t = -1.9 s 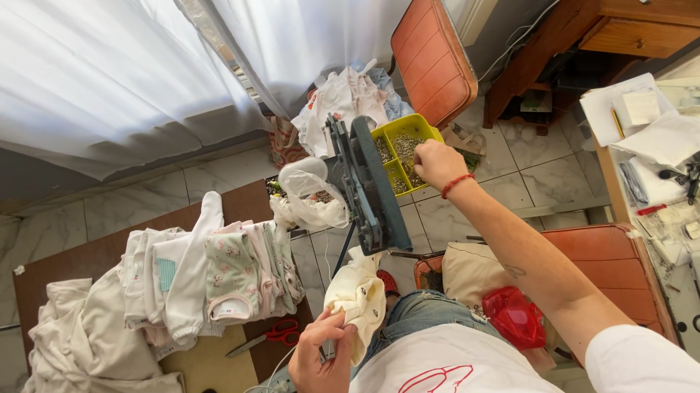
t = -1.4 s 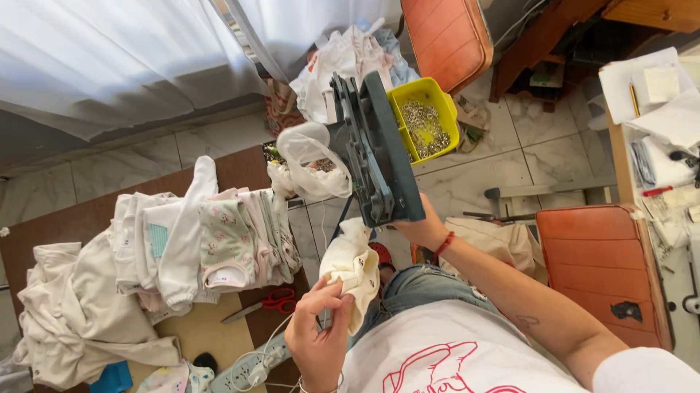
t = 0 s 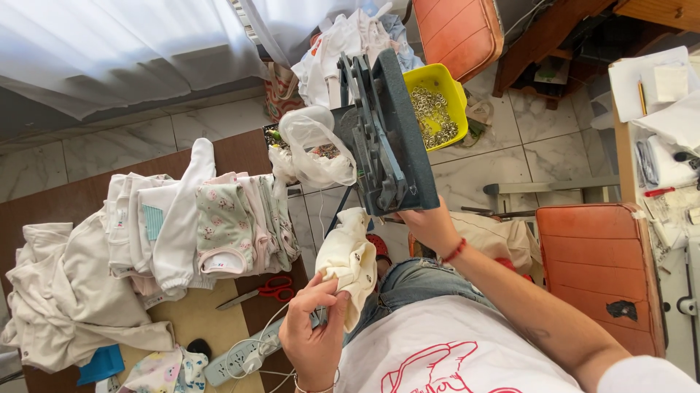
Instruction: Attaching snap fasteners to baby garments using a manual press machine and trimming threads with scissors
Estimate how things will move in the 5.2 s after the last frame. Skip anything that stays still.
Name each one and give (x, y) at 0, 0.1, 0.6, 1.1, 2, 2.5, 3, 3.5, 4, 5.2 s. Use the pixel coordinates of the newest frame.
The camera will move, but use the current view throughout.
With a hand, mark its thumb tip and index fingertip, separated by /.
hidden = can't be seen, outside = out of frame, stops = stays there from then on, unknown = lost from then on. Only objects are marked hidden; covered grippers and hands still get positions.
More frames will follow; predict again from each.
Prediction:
cream baby garment: (347, 262) (346, 259) (345, 258) (348, 265) (379, 242) (375, 235) (377, 249) (384, 246) (393, 240) (398, 245)
left hand: (344, 294)/(331, 300) (342, 294)/(332, 301) (325, 301)/(325, 289) (316, 256)/(305, 244) (367, 203)/(367, 210) (366, 204)/(365, 209) (366, 214)/(368, 215) (386, 235)/(380, 246) (392, 250)/(385, 256) (392, 250)/(388, 256)
right hand: (395, 205)/(399, 208) (392, 214)/(399, 237) (385, 232)/(378, 225) (365, 258)/(363, 262) (382, 197)/(380, 185) (393, 197)/(392, 191) (389, 195)/(390, 190) (428, 175)/(427, 181) (404, 135)/(406, 142) (395, 214)/(392, 197)

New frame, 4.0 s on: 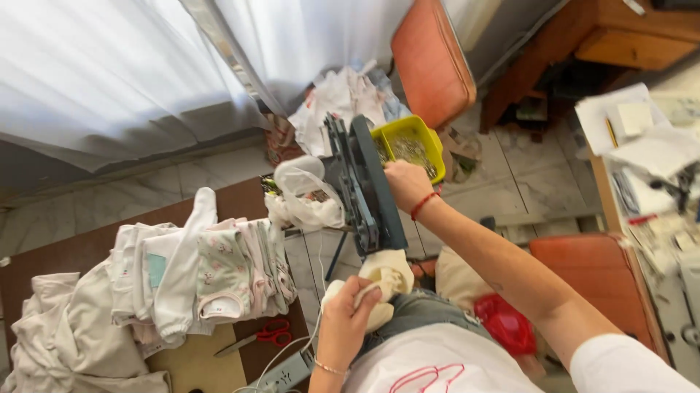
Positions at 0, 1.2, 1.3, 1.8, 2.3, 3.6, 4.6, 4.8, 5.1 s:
cream baby garment: (378, 282) (384, 286) (384, 286) (377, 284) (375, 284) (359, 298) (383, 302) (392, 302) (380, 294)
left hand: (377, 291)/(372, 297) (378, 291)/(375, 297) (378, 293)/(374, 298) (374, 293)/(372, 298) (368, 288)/(365, 295) (341, 302)/(343, 301) (387, 311)/(354, 322) (383, 297)/(380, 284) (378, 285)/(381, 284)
right hand: (388, 182)/(391, 188) (381, 256)/(377, 240) (401, 192)/(393, 189) (411, 181)/(413, 181) (391, 218)/(386, 212) (415, 291)/(410, 290) (420, 280)/(434, 279) (415, 285)/(425, 278) (391, 287)/(389, 282)

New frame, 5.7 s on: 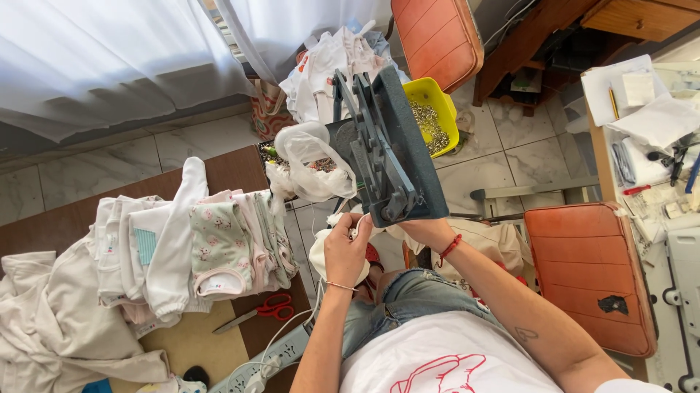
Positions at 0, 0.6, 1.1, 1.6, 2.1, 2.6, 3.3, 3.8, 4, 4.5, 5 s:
cream baby garment: (328, 254) (324, 256) (322, 256) (394, 268) (406, 259) (389, 255) (409, 258) (402, 257) (404, 257) (404, 256) (396, 255)
left hand: (367, 219)/(369, 224) (366, 221)/(365, 227) (368, 218)/(370, 221) (401, 254)/(398, 268) (405, 257)/(405, 267) (403, 257)/(403, 262) (410, 257)/(410, 262) (408, 257)/(407, 262) (409, 257)/(408, 264) (408, 255)/(407, 261) (402, 254)/(402, 259)
right hand: (381, 213)/(379, 203) (384, 214)/(383, 208) (386, 204)/(386, 201) (425, 180)/(422, 184) (407, 146)/(405, 155) (392, 209)/(396, 212) (421, 145)/(426, 147) (431, 139)/(423, 142) (426, 150)/(428, 148) (424, 155)/(427, 150) (423, 149)/(421, 135)

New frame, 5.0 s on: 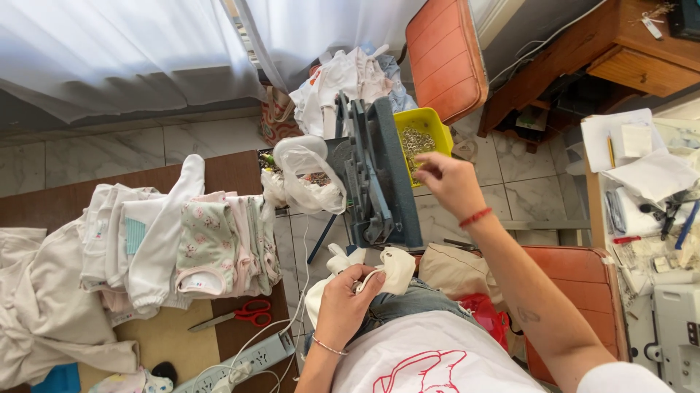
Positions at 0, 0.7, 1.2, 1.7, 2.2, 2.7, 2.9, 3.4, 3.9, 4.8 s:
cream baby garment: (374, 275) (372, 276) (353, 277) (355, 277) (365, 276) (366, 300) (371, 298) (373, 276) (373, 267) (365, 252)
left hand: (380, 275)/(380, 280) (381, 276)/(381, 281) (376, 279)/(376, 287) (375, 289)/(370, 294) (374, 327)/(349, 322) (330, 314)/(314, 332) (344, 330)/(333, 331) (355, 278)/(333, 300) (360, 251)/(358, 249) (354, 237)/(351, 234)
right hand: (415, 174)/(414, 161) (390, 224)/(392, 223) (381, 232)/(367, 224) (385, 310)/(387, 288) (378, 324)/(372, 312) (401, 295)/(399, 288) (408, 290)/(401, 287) (388, 276)/(388, 277) (373, 251)/(375, 251) (372, 238)/(374, 226)

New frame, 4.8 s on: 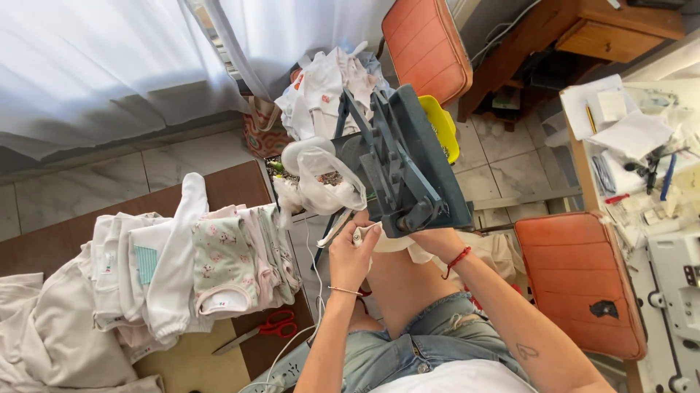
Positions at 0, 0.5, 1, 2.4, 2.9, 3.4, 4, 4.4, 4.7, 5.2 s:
cream baby garment: (390, 243) (384, 244) (390, 246) (418, 242) (416, 254) (413, 250) (416, 247) (415, 250) (407, 250) (408, 253)
left hand: (378, 230)/(374, 228) (377, 229)/(375, 224) (380, 230)/(376, 227) (433, 270)/(447, 271) (414, 276)/(438, 277) (422, 273)/(439, 275) (417, 273)/(436, 274) (416, 275)/(437, 276) (416, 279)/(436, 277) (413, 282)/(434, 282)
right hand: (394, 229)/(394, 217) (394, 227)/(394, 214) (398, 236)/(400, 224) (397, 130)/(404, 134) (406, 130)/(410, 134) (400, 231)/(399, 216) (431, 153)/(432, 148) (427, 163)/(428, 156) (429, 160)/(430, 156) (431, 163)/(428, 162)

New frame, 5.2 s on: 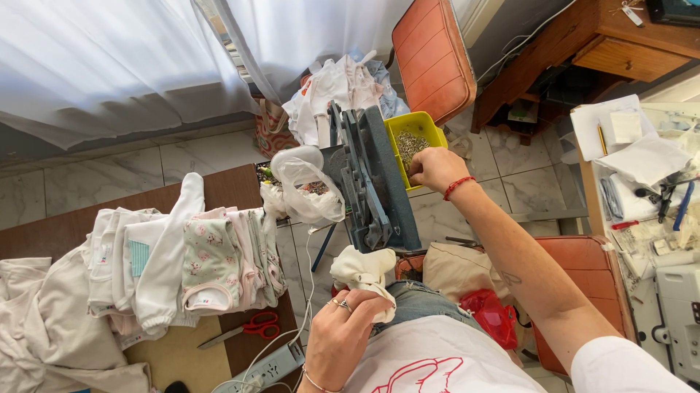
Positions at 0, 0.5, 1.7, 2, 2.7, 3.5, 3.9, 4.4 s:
cream baby garment: (364, 273) (367, 274) (360, 277) (359, 277) (357, 274) (346, 279) (333, 297) (343, 293)
left hand: (367, 302)/(386, 305) (369, 302)/(386, 306) (369, 304)/(374, 308) (369, 304)/(369, 314) (367, 303)/(368, 312) (337, 305)/(335, 318) (326, 326)/(318, 357) (313, 338)/(311, 359)
right hand: (414, 180)/(412, 179) (420, 168)/(417, 165) (385, 233)/(390, 239) (400, 229)/(404, 234) (391, 240)/(396, 246) (365, 302)/(365, 305) (349, 323)/(331, 298) (350, 328)/(338, 311)

